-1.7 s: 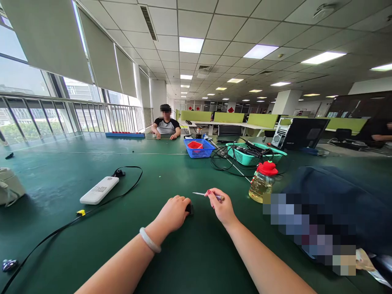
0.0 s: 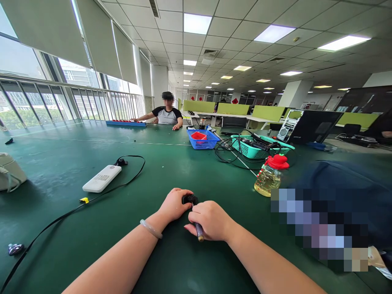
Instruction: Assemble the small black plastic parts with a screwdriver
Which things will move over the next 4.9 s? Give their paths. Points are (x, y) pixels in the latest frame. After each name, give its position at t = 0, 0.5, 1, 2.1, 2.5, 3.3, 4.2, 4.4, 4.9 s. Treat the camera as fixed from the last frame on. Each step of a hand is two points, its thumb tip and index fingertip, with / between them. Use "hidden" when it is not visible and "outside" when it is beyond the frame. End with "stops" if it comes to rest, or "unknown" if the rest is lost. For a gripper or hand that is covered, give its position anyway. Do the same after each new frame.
slim silver screwdriver: (198, 229) (210, 200) (210, 207) (211, 195) (210, 193) (209, 200) (208, 201) (207, 207) (209, 201)
right hand: (187, 223)/(195, 224) (203, 195)/(203, 203) (199, 205)/(202, 213) (211, 180)/(212, 192) (209, 182)/(209, 189) (199, 197)/(200, 203) (201, 196)/(204, 207) (197, 202)/(199, 211) (200, 196)/(204, 211)

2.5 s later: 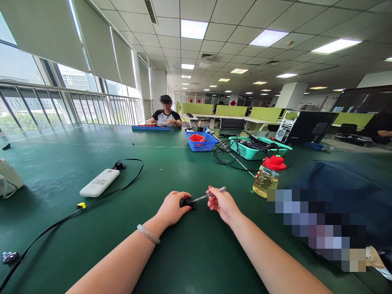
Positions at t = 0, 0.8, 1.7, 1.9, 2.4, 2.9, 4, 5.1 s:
slim silver screwdriver: (208, 195) (207, 203) (206, 203) (205, 210) (207, 204) (212, 197) (209, 193) (208, 193)
right hand: (207, 184)/(207, 192) (197, 200)/(198, 206) (199, 198)/(202, 210) (194, 205)/(197, 214) (198, 199)/(202, 214) (206, 187)/(207, 202) (208, 186)/(206, 192) (208, 183)/(205, 192)

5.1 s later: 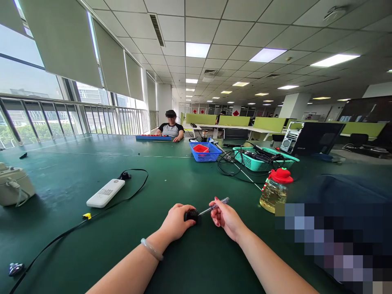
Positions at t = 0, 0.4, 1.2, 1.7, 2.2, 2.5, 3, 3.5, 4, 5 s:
slim silver screwdriver: (214, 207) (214, 206) (216, 205) (214, 206) (210, 224) (210, 226) (211, 213) (214, 207) (216, 210) (210, 211)
small black plastic insert: hidden hidden hidden hidden hidden (196, 207) (205, 203) stops
right hand: (214, 196)/(211, 205) (214, 197)/(211, 202) (217, 196)/(215, 202) (210, 201)/(212, 209) (202, 223)/(198, 229) (202, 223)/(199, 228) (204, 211)/(204, 217) (213, 201)/(211, 208) (212, 204)/(210, 213) (204, 209)/(203, 217)

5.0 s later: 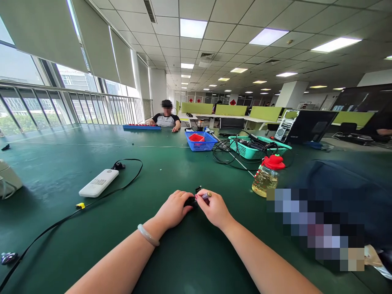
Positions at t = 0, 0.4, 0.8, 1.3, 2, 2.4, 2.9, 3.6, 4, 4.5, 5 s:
slim silver screwdriver: (203, 197) (215, 184) (212, 188) (209, 191) (217, 190) (217, 191) (216, 191) (214, 193) stops
black plastic housing: (190, 202) (190, 204) (189, 202) (182, 198) (188, 210) (132, 216) (91, 212) (92, 212) (89, 213) stops
small black plastic insert: (198, 189) (198, 189) (198, 189) (195, 199) hidden hidden (82, 193) hidden hidden hidden (88, 197)
left hand: (191, 207)/(194, 198) (178, 201)/(186, 194) (192, 204)/(194, 192) (185, 200)/(187, 196) (193, 214)/(194, 209) (137, 217)/(142, 211) (83, 190)/(82, 190) (87, 205)/(96, 202) (88, 209)/(98, 204) (72, 221)/(72, 220) (82, 203)/(87, 202)
right hand: (197, 195)/(196, 203) (213, 181)/(211, 183) (209, 184)/(207, 186) (206, 185)/(205, 192) (217, 180)/(215, 190) (216, 181)/(214, 191) (215, 181)/(213, 191) (213, 182)/(211, 192) stops

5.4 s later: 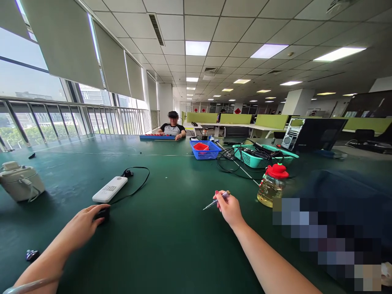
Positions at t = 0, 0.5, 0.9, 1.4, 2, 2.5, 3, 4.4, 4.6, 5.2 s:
slim silver screwdriver: (217, 201) (216, 201) (215, 201) (217, 199) (213, 194) (209, 207) (205, 215) (197, 231) (198, 231) (202, 226)
black plastic housing: (103, 214) (103, 217) (115, 210) (192, 210) (193, 208) stops
left hand: (102, 215)/(108, 206) (107, 218)/(109, 210) (117, 212)/(118, 204) (194, 217)/(197, 208) (197, 214)/(198, 199) (197, 214)/(198, 204) (195, 212)/(198, 204) (194, 213)/(197, 205) (194, 213)/(197, 205) (192, 213)/(197, 201)
right hand: (216, 191)/(214, 201) (215, 191)/(213, 201) (214, 191)/(212, 201) (216, 191)/(212, 196) (210, 195)/(208, 195) (206, 203)/(204, 211) (200, 212)/(196, 216) (191, 230)/(195, 232) (192, 230)/(195, 231) (194, 220)/(197, 226)

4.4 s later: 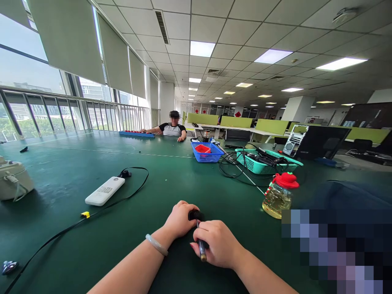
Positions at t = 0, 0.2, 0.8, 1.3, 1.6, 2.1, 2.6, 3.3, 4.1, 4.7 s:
slim silver screwdriver: (201, 244) (201, 244) (206, 239) (208, 235) (209, 236) (208, 237) (208, 238) (209, 231) (220, 206) (217, 209)
small black plastic insert: hidden hidden hidden hidden hidden hidden hidden (199, 211) (206, 220) (206, 220)
right hand: (194, 243)/(198, 245) (194, 242)/(197, 244) (198, 231)/(200, 238) (200, 226)/(202, 235) (200, 226)/(203, 236) (200, 228)/(203, 237) (200, 227)/(203, 237) (202, 224)/(204, 233) (217, 200)/(214, 206) (211, 204)/(210, 212)

